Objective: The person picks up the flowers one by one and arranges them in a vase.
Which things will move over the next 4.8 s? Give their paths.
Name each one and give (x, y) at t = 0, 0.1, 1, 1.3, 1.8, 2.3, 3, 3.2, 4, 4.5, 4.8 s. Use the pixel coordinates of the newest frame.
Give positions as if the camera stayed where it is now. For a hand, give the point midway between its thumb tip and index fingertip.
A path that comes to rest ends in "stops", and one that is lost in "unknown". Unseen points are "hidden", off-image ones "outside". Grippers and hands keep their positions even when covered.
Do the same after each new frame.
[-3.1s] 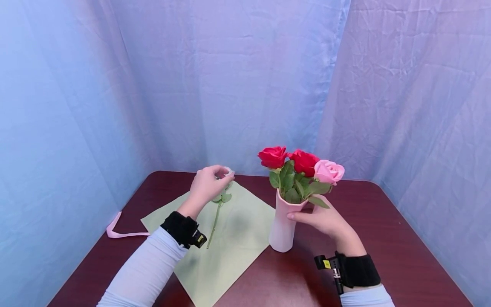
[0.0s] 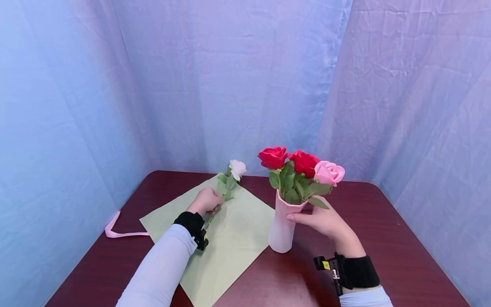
white rose with green stem: hidden (226, 190) (228, 177) (228, 175) (228, 170) (225, 164) (221, 159) (221, 157) (216, 152) (211, 145) (213, 141)

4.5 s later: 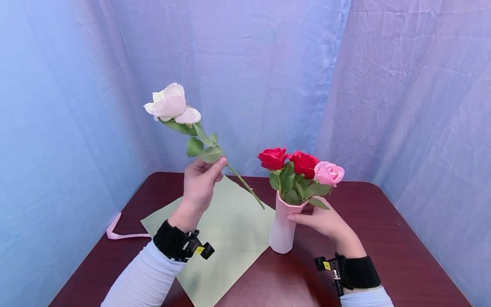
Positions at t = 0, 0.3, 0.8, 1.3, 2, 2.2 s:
white rose with green stem: (211, 147) (213, 143) (219, 140) (230, 144) (245, 145) (249, 146)
left hand: (226, 159) (228, 155) (236, 152) (248, 157) (260, 162) (263, 163)

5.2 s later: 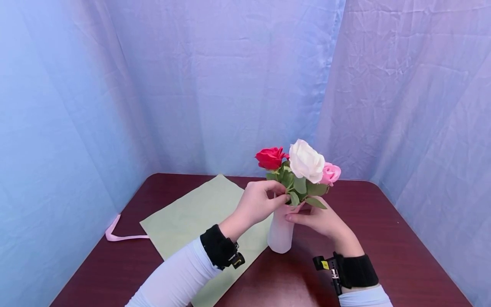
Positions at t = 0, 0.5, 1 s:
left hand: (288, 196) (286, 194) (268, 181)
right hand: (289, 208) (289, 206) (309, 196)

